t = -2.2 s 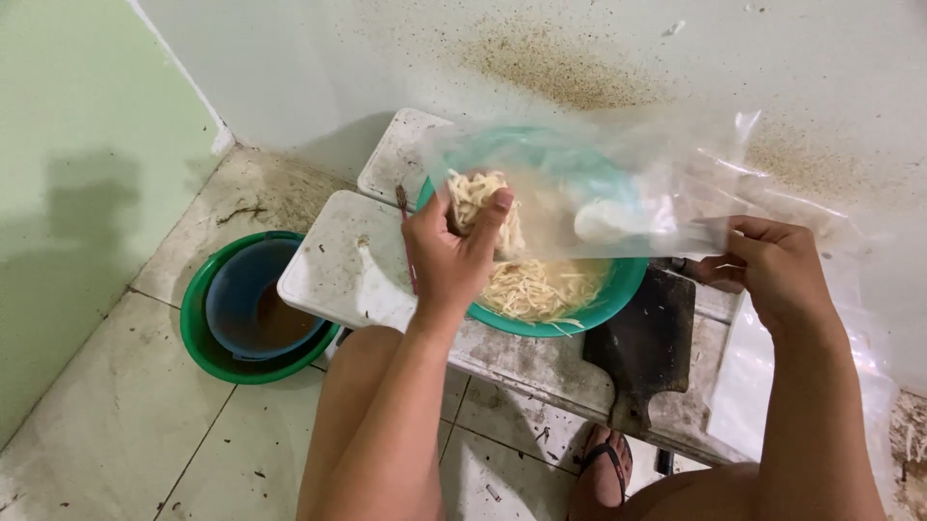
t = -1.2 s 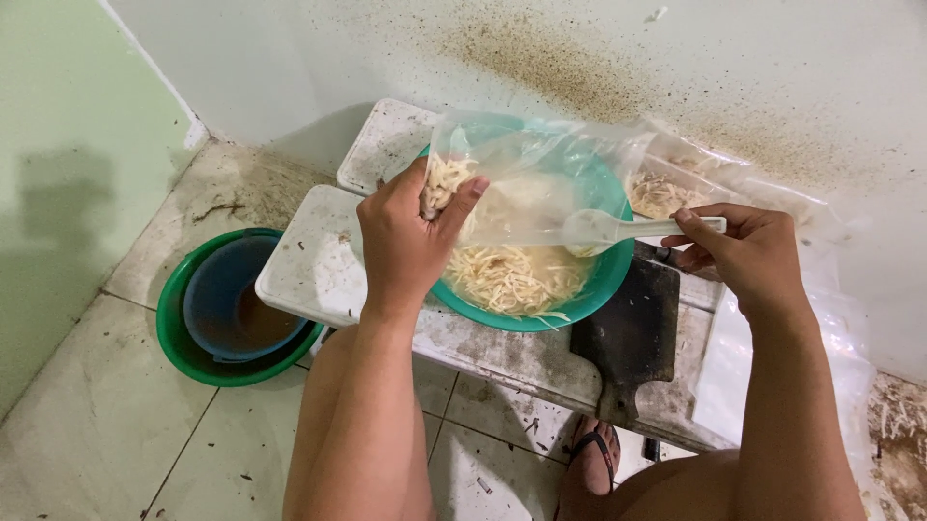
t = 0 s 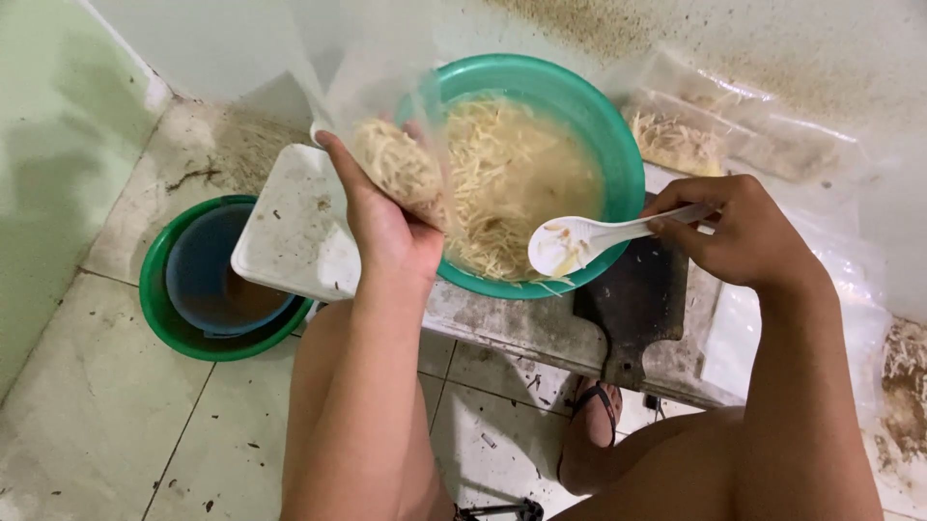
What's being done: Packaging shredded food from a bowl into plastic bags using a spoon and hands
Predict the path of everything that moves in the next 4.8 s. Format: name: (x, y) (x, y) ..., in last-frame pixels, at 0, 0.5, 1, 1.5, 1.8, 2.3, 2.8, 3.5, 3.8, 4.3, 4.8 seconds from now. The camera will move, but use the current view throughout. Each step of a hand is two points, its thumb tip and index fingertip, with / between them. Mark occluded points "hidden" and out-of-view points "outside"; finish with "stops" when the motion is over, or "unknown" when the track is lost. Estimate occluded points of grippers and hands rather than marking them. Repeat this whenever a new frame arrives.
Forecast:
clear plastic bag of shredded food: (384, 116) (391, 128) (397, 130) (403, 128) (406, 128) (406, 127) (409, 127) (439, 131) (432, 129) (411, 123) (382, 119)
white plastic spoon: (605, 234) (591, 234) (590, 229) (582, 230) (575, 242) (560, 241) (560, 240) (572, 233) (587, 224) stops
left hand: (321, 139)/(378, 113) (334, 148)/(382, 115) (339, 147)/(394, 119) (343, 145)/(400, 118) (347, 144)/(401, 117) (347, 147)/(402, 119) (347, 144)/(404, 118) (347, 137)/(376, 104) (345, 140)/(375, 109) (365, 144)/(391, 111) (370, 161)/(395, 131)
right hand: (651, 224)/(643, 223) (643, 220)/(635, 220) (641, 222)/(631, 217) (633, 223)/(624, 219) (625, 231)/(614, 227) (609, 229)/(600, 229) (600, 231)/(594, 226) (594, 225)/(600, 227) (620, 219)/(637, 221) (614, 219)/(637, 222) (621, 218)/(646, 223)

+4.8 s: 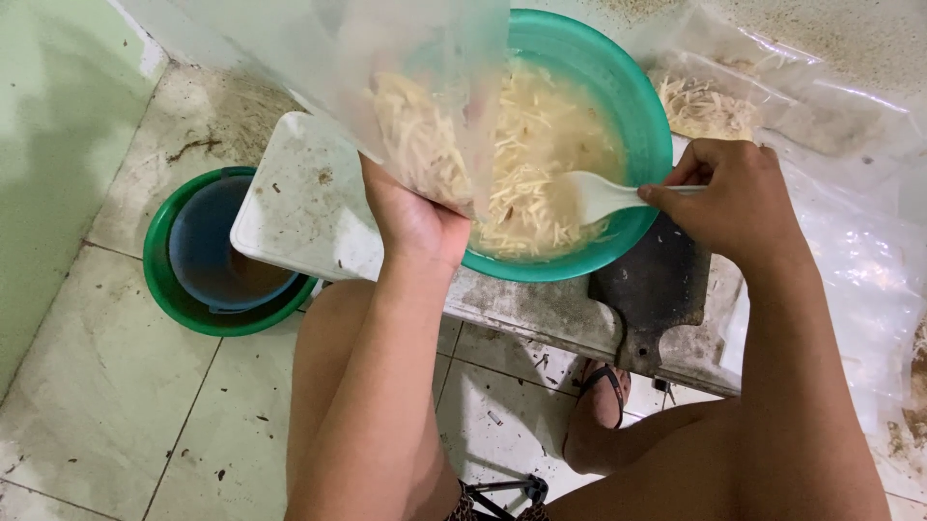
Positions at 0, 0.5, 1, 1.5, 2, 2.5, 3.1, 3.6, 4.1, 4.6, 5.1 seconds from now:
clear plastic bag of shredded food: (384, 80) (356, 70) (314, 74) (311, 64) (319, 64) (323, 61) (324, 56) (324, 54) (332, 55) (342, 56) (362, 63)
white plastic spoon: (611, 197) (617, 197) (618, 175) (614, 92) (571, 136) (553, 170) (591, 150) (627, 145) (659, 136) (651, 161) (647, 178)
left hand: (370, 127)/(399, 93) (355, 130)/(389, 96) (348, 122)/(376, 77) (353, 123)/(394, 79) (363, 124)/(399, 82) (358, 122)/(407, 97) (361, 127)/(407, 110) (364, 125)/(401, 99) stops
right hand: (644, 193)/(672, 199) (647, 193)/(675, 202) (652, 171)/(679, 180) (637, 107)/(668, 111) (577, 126)/(601, 134) (575, 164)/(592, 169) (628, 140)/(644, 143) (659, 139)/(687, 147) (700, 129)/(730, 146) (680, 148)/(715, 169) (686, 164)/(709, 177)

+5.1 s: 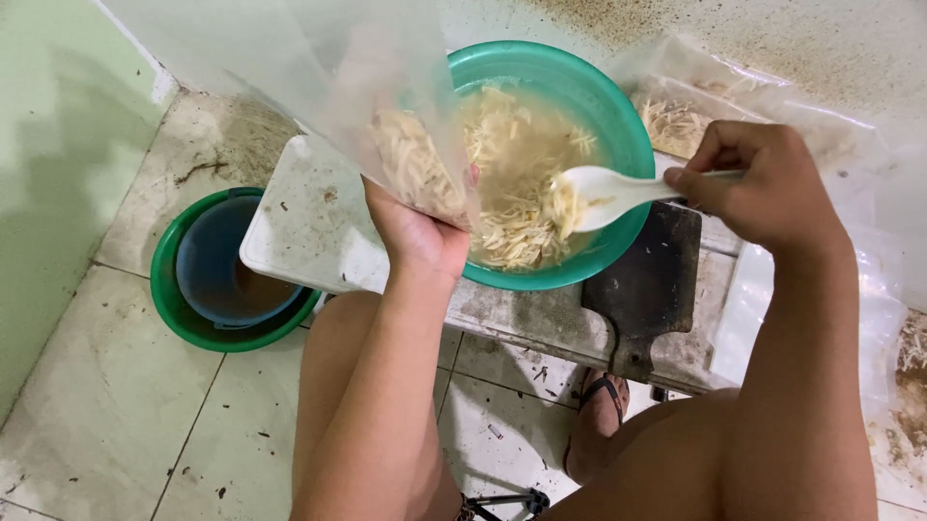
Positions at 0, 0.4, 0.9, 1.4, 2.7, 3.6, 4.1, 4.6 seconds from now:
clear plastic bag of shredded food: (369, 90) (372, 90) (377, 92) (381, 91) (382, 85) (422, 94) (480, 91) (487, 97)
white plastic spoon: (634, 191) (602, 221) (588, 243) (580, 244) (674, 162) (708, 163) (728, 122) (721, 119)
left hand: (368, 145)/(400, 119) (370, 144)/(403, 122) (369, 143)/(404, 124) (367, 140)/(405, 125) (379, 147)/(403, 116) (395, 144)/(418, 117) (398, 133)/(441, 114) (382, 133)/(396, 113)
right hand: (670, 178)/(692, 190) (628, 218)/(655, 213) (613, 242)/(645, 236) (606, 240)/(641, 236) (749, 112)/(722, 138) (804, 107)/(766, 136) (845, 83)/(806, 102) (831, 54)/(782, 83)

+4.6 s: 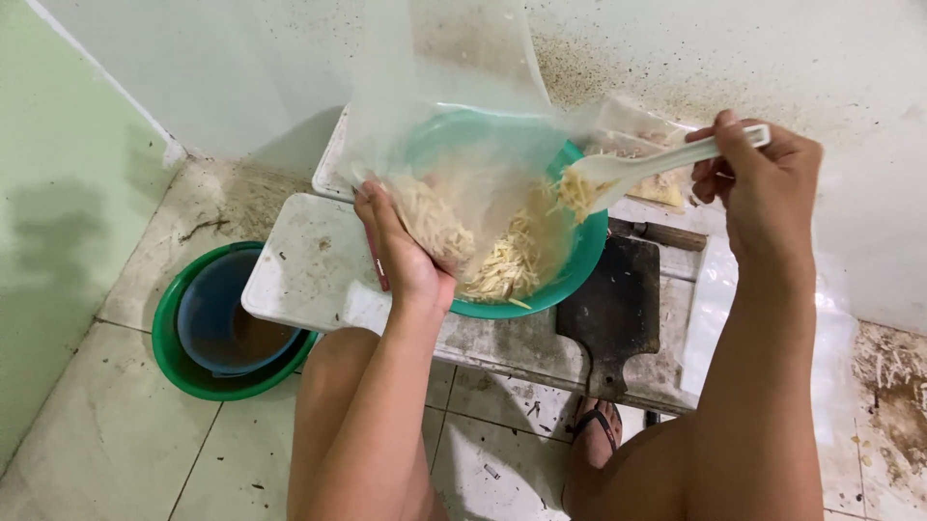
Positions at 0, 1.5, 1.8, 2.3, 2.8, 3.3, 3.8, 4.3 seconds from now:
clear plastic bag of shredded food: (456, 156) (553, 204) (572, 205) stops
white plastic spoon: (649, 165) (769, 129) (664, 157) (574, 187) (568, 202) (587, 209) (589, 214) (593, 216)
left hand: (369, 189)/(381, 172) (435, 205)/(449, 174) (441, 221)/(460, 185) (440, 228)/(438, 207) (438, 225)/(441, 196) (452, 225)/(437, 204) stops
right hand: (722, 113)/(691, 136) outside (767, 99)/(712, 120) (638, 154)/(624, 158) (632, 173)/(619, 193) (651, 180)/(633, 203) (659, 185)/(644, 190) (661, 188)/(649, 202)

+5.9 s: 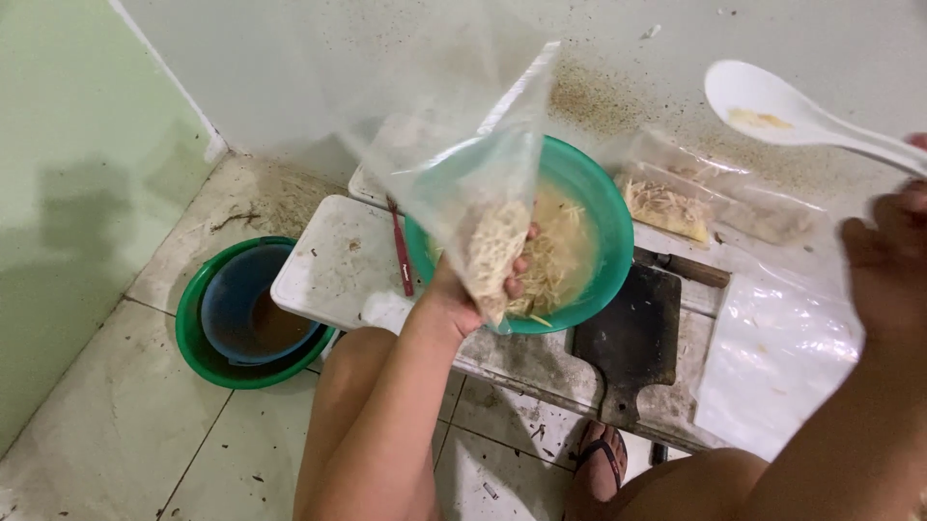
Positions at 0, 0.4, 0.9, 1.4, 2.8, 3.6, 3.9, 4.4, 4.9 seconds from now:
clear plastic bag of shredded food: (466, 181) (408, 196) (400, 203) (403, 208) (518, 184) (437, 158) (439, 156) (447, 160) (433, 159)
white plastic spoon: hidden (724, 121) (624, 192) (654, 185) (637, 204) (582, 284) (577, 283) (611, 209) (589, 207)
left hand: (488, 204)/(532, 214) (479, 206)/(544, 202) (466, 201)/(532, 200) (483, 203)/(531, 214) (418, 182)/(409, 166) (380, 177)/(369, 176) (373, 179)/(359, 180) (383, 182)/(369, 178) (367, 176)/(347, 197)

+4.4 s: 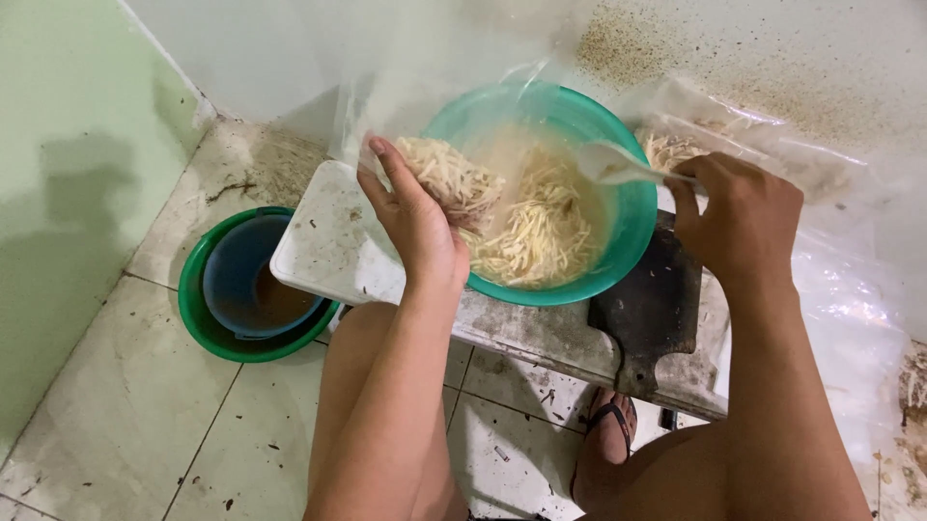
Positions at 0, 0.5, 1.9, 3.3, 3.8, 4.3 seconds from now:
clear plastic bag of shredded food: (449, 119) (433, 119) (419, 126) stops
white plastic spoon: (630, 169) (604, 168) (553, 213) (599, 221) (588, 223) (607, 212)
left hand: (377, 147)/(363, 142) (360, 140)/(340, 164) (356, 128)/(340, 166) (362, 151)/(354, 156) (361, 138)/(357, 150) (361, 158)/(358, 146)
right hand: (673, 176)/(677, 176) (643, 181)/(626, 178) (574, 212)/(580, 215) (641, 214)/(634, 208) (634, 217)/(628, 223) (654, 212)/(649, 212)

